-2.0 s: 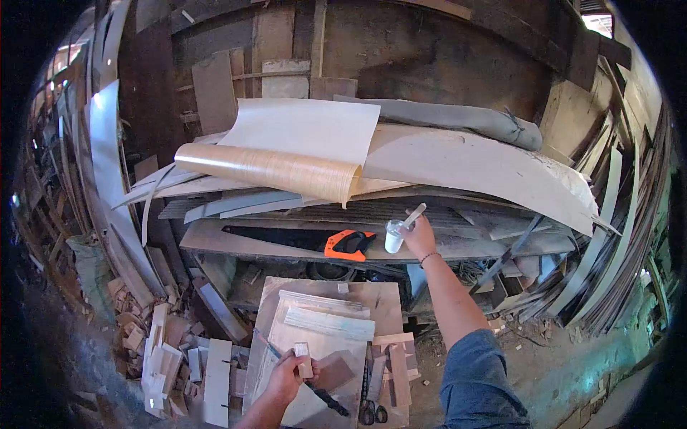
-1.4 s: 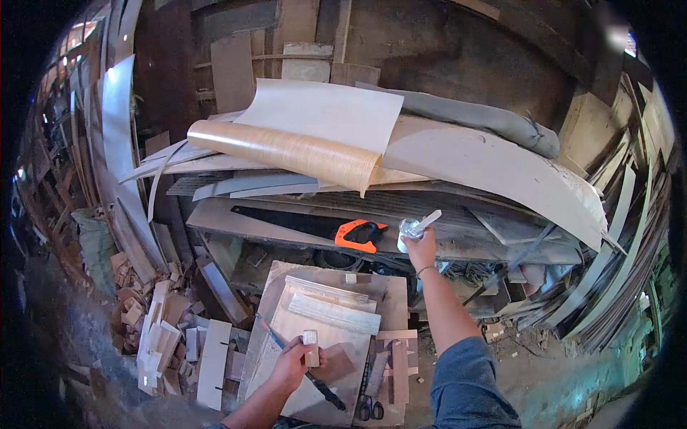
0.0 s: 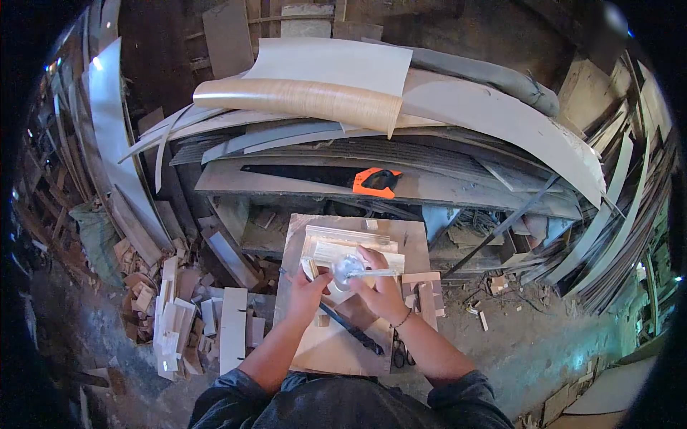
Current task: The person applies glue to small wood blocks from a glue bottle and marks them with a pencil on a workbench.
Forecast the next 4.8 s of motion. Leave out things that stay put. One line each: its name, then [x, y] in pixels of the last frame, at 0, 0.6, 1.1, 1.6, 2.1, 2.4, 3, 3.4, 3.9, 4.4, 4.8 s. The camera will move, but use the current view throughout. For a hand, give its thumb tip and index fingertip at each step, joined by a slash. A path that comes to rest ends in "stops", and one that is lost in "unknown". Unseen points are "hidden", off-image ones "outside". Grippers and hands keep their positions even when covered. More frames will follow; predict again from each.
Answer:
flat wooden glue spreader stick: [372, 273] [377, 262] [379, 259] [388, 268] [417, 272] [399, 280] [389, 297] [383, 318] [377, 312] [371, 309] [370, 311]
small wood block: [309, 269] [319, 277] [328, 278] [331, 278] [320, 275] [311, 285] [307, 295] [300, 301] [300, 303] [328, 299] [339, 313]
left hand: [330, 275]/[324, 269] [339, 290]/[323, 266] [347, 295]/[333, 262] [348, 294]/[336, 261] [334, 281]/[323, 259] [303, 280]/[315, 271] [300, 292]/[310, 281] [294, 298]/[302, 291] [293, 299]/[304, 293] [324, 301]/[324, 294] [333, 301]/[350, 298]
right hand: [351, 281]/[358, 251] [355, 274]/[358, 263] [362, 268]/[367, 261] [368, 275]/[374, 269] [405, 271]/[410, 267] [388, 282]/[391, 273] [386, 310]/[380, 292] [390, 327]/[381, 318] [386, 335]/[380, 315] [372, 340]/[373, 319] [367, 345]/[371, 327]

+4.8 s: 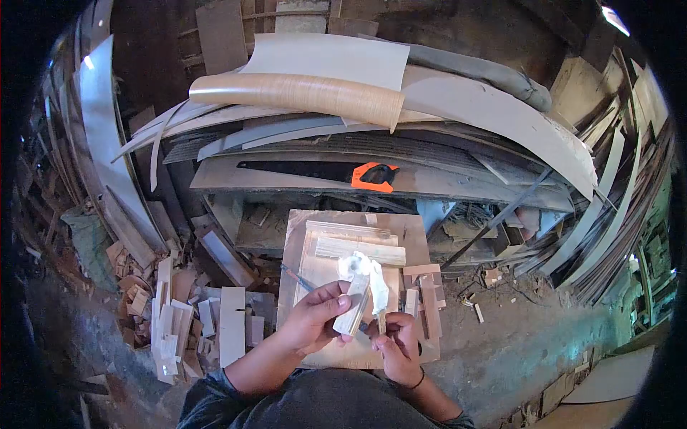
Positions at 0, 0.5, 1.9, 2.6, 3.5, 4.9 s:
left hand: [346, 294]/[361, 290] [337, 302]/[358, 299] [344, 314]/[361, 305] [336, 312]/[354, 300] [328, 306]/[354, 298] [322, 302]/[349, 293]
right hand: [379, 337]/[382, 319] [398, 326]/[391, 311] [381, 332]/[386, 315] [382, 326]/[390, 310] [382, 323]/[390, 306] [390, 326]/[395, 307]

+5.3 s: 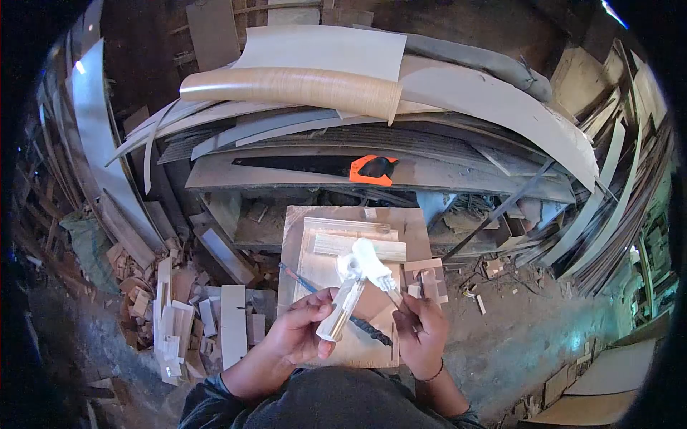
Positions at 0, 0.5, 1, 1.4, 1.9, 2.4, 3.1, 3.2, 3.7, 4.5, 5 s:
flat wooden glue spreader stick: [384, 281] [371, 291] [366, 294] [366, 291] [360, 303] [363, 303] [363, 295] [365, 296] [363, 305] [354, 313] [377, 294]
small wood block: [340, 310] [342, 306] [337, 308] [338, 310] [340, 305] [340, 307] [352, 311] [352, 311] [349, 312] [347, 305] [349, 323]
left hand: [322, 300]/[346, 292] [326, 293]/[348, 288] [322, 293]/[345, 289] [322, 297]/[347, 293] [323, 288]/[342, 284] [322, 292]/[343, 289] [335, 300]/[355, 301] [338, 303]/[360, 299] [329, 301]/[349, 302] [326, 303]/[344, 304] [331, 318]/[351, 318]
right hand: [397, 315]/[403, 298] [387, 319]/[391, 303] [384, 324]/[389, 305] [385, 324]/[389, 304] [381, 332]/[385, 316] [379, 333]/[385, 315] [380, 329]/[379, 309] [379, 332]/[377, 312] [378, 336]/[383, 316] [380, 339]/[381, 323] [394, 324]/[397, 309]

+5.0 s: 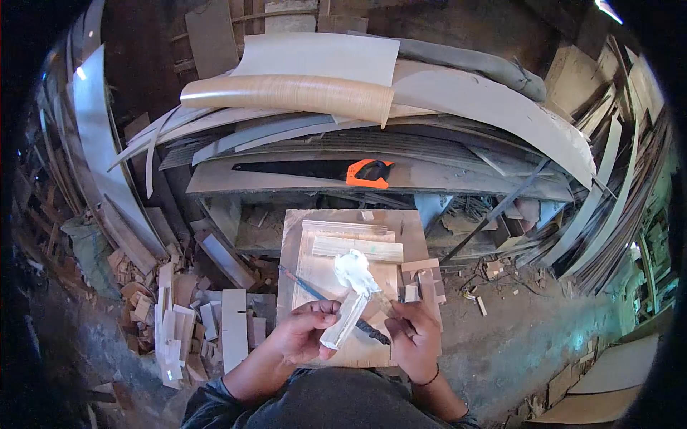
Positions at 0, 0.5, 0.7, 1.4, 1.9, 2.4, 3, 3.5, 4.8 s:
flat wooden glue spreader stick: [372, 291] [347, 308] [346, 308] [354, 302] [356, 303] [356, 299] [388, 293] [350, 318] [343, 314]
small wood block: [345, 319] [343, 305] [345, 300] [343, 301] [344, 304] [343, 309] [344, 320] [345, 301] [340, 306]
left hand: [327, 314]/[347, 314] [323, 303]/[341, 303] [321, 296]/[339, 300] [326, 296]/[342, 294] [328, 297]/[345, 296] [327, 304]/[345, 303] [325, 314]/[349, 320] [325, 304]/[344, 307] [322, 306]/[337, 309]
right hand: [390, 321]/[392, 305] [376, 336]/[378, 320] [377, 336]/[378, 320] [382, 326]/[384, 313] [383, 328]/[386, 316] [382, 327]/[383, 313] [403, 317]/[408, 305] [384, 338]/[384, 325] [375, 341]/[375, 323]

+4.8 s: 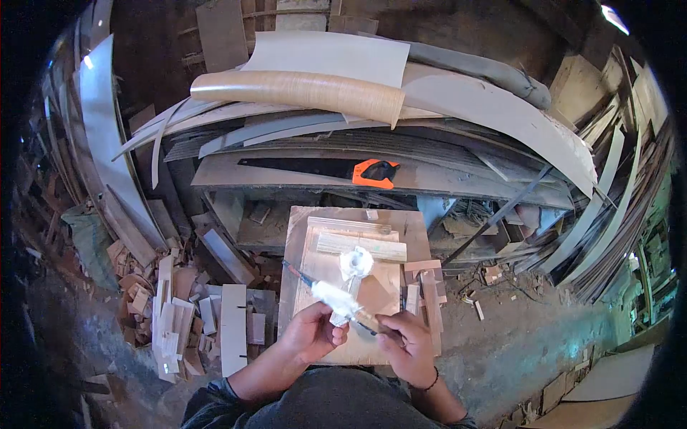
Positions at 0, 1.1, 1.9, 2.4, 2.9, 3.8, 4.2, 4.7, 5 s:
small plastic glue cup: [355, 264] [355, 264] [355, 264] [356, 266] [392, 221] [415, 168] stops
flat wooden glue spreader stick: [350, 309] [378, 264] [375, 244] [379, 245] [424, 199] [435, 143] stops
small wood block: [346, 301] [324, 292] [312, 290] [332, 268] [370, 206] [389, 179] [374, 189] [341, 227] [313, 278]
long blade with black wrapped handle: [304, 279] [304, 279] [304, 279] [304, 279] [304, 279] [304, 279] [304, 279] [304, 279] [339, 306]
left hand: [328, 301]/[342, 305] [309, 293]/[321, 298] [299, 289]/[311, 294] [319, 272]/[327, 278] [362, 212]/[367, 214] [385, 182]/[389, 184] [368, 192]/[371, 194] [331, 231]/[337, 232] [303, 285]/[311, 279]
right hand: [380, 337]/[380, 318] [409, 268]/[401, 259] [358, 287]/[358, 284] [350, 286]/[365, 256] [378, 232]/[400, 213] [403, 172]/[417, 163] [404, 170]/[420, 160] [387, 259]/[388, 248] [363, 331]/[366, 315]

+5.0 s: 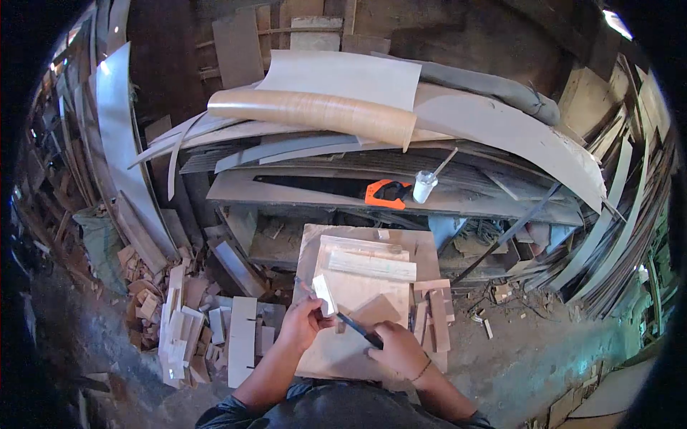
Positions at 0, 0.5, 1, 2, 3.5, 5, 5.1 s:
small wood block: [324, 295] [315, 310] [325, 317] [342, 311] [326, 302] [340, 337] [340, 339]
long blade with black wrapped handle: [349, 322] [324, 333] [333, 371] stops
square brown plywood piece: [377, 314] [377, 314] [371, 317] [403, 337] [363, 316] [363, 337] [363, 337]
left hand: [314, 301]/[322, 295] [305, 314]/[310, 314] [317, 319]/[318, 320] [329, 317]/[337, 313] [317, 309]/[321, 304] [329, 334]/[335, 325] [330, 336]/[335, 327]
right hand: [371, 347]/[375, 331] [358, 353]/[365, 344] [375, 334]/[368, 301] [425, 357]/[395, 309] [355, 329]/[366, 301] [374, 369]/[356, 323] [372, 373]/[355, 324]

